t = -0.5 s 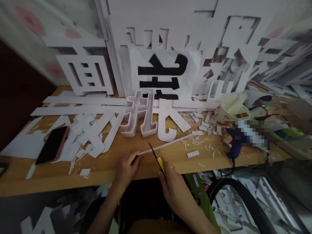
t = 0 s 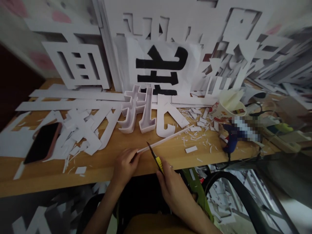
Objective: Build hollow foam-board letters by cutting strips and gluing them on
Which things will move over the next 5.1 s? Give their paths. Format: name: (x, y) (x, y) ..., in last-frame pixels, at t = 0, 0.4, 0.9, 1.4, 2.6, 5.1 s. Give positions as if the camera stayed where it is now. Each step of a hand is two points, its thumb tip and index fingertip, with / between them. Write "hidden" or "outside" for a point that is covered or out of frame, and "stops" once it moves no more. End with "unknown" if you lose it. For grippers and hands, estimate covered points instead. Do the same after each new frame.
yellow utility knife: (158, 162) (158, 162) (157, 161) (156, 161) (174, 141) hidden
long white foam strip: (167, 138) (167, 140) (166, 141) (165, 141) (177, 147) (187, 116)
small white foam piece: hidden hidden hidden hidden (128, 119) (125, 109)
left hand: (140, 152)/(143, 150) (139, 154)/(142, 152) (140, 152)/(142, 151) (139, 151)/(142, 151) (131, 122)/(119, 116) (126, 106)/(122, 108)
right hand: (160, 172)/(156, 158) (160, 171)/(157, 171) (163, 173)/(156, 171) (161, 171)/(156, 166) (176, 145)/(168, 138) unknown

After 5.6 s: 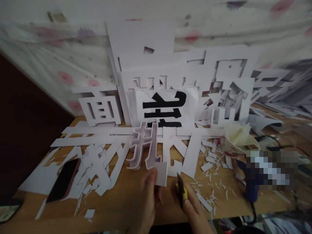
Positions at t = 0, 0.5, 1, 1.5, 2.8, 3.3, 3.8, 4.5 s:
yellow utility knife: (181, 190) (183, 187) (183, 172) (190, 167) (211, 185) (205, 191) (202, 180) (187, 160)
small white foam piece: (160, 174) (141, 129) (149, 126) (153, 131) (199, 180) (192, 173) (189, 172) (180, 166)
left hand: (156, 167)/(159, 184) (139, 133)/(140, 135) (147, 127)/(148, 130) (153, 132)/(148, 130) (200, 166)/(196, 190) (191, 158)/(186, 177) (186, 160)/(190, 179) (178, 154)/(180, 175)
right hand: (181, 199)/(173, 186) (179, 191)/(174, 181) (179, 174)/(175, 170) (179, 165)/(179, 165) (211, 187)/(202, 185) (204, 202)/(194, 193) (199, 188)/(188, 176) (186, 165)/(181, 164)

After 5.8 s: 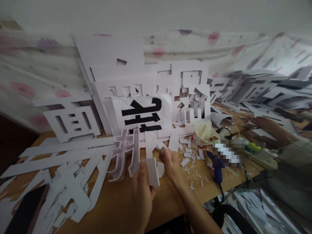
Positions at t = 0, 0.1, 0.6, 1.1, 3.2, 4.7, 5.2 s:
yellow utility knife: (162, 153) (161, 163) (156, 175) (157, 178) (167, 157) (170, 171) (171, 172)
small white foam piece: (153, 172) (145, 165) (147, 163) (148, 164) (162, 171) (160, 164) (155, 164)
left hand: (143, 159)/(149, 164) (140, 157)/(146, 161) (142, 154)/(148, 164) (141, 155)/(148, 164) (157, 162)/(161, 166) (150, 153)/(156, 156) (146, 154)/(154, 158)
right hand: (164, 149)/(163, 164) (163, 156)/(161, 170) (159, 170)/(158, 180) (160, 172)/(159, 181) (169, 150)/(169, 163) (176, 168)/(171, 180) (174, 164)/(171, 177)

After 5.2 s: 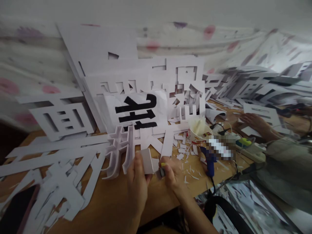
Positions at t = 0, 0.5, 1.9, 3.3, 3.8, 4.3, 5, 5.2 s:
yellow utility knife: (162, 168) (165, 150) hidden hidden (171, 172) (169, 173) (166, 178) (169, 176)
small white foam piece: (147, 161) (154, 170) (116, 130) (126, 151) (151, 167) (150, 162) (155, 163) (159, 161)
left hand: (138, 151)/(146, 155) (142, 158)/(146, 159) (112, 129)/(110, 126) (123, 137)/(123, 143) (141, 151)/(146, 158) (146, 152)/(147, 172) (151, 151)/(153, 170) (155, 150)/(157, 167)
right hand: (165, 161)/(163, 173) (169, 145)/(166, 160) unknown

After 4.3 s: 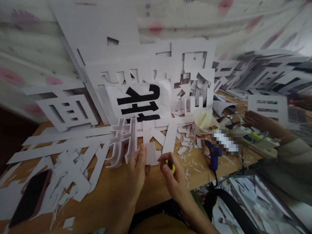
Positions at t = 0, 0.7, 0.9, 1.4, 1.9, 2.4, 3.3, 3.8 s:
yellow utility knife: (170, 165) (167, 170) (170, 168) (171, 163) (170, 159) (169, 155) (169, 145) (175, 164)
small white foam piece: (151, 154) (156, 155) (160, 154) (162, 153) (162, 154) (161, 155) (135, 147) (123, 132)
left hand: (147, 144)/(148, 163) (152, 143)/(154, 162) (156, 143)/(158, 159) (158, 143)/(161, 161) (156, 145)/(161, 164) (156, 145)/(163, 164) (128, 140)/(136, 149) (122, 130)/(118, 128)
right hand: (159, 165)/(158, 165) (160, 176)/(160, 169) (166, 175)/(164, 168) (169, 170)/(165, 164) (167, 166)/(164, 162) (167, 160)/(163, 158) (170, 141)/(167, 153) (171, 153)/(172, 154)

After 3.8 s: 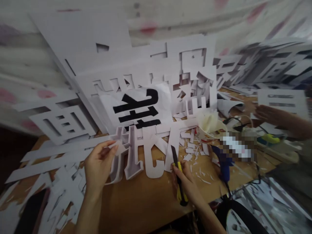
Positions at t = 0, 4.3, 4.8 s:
yellow utility knife: (179, 179) (174, 163) (174, 163)
small white foam piece: (118, 147) (124, 131) hidden
left hand: (117, 145)/(113, 142) (123, 138)/(125, 128) unknown

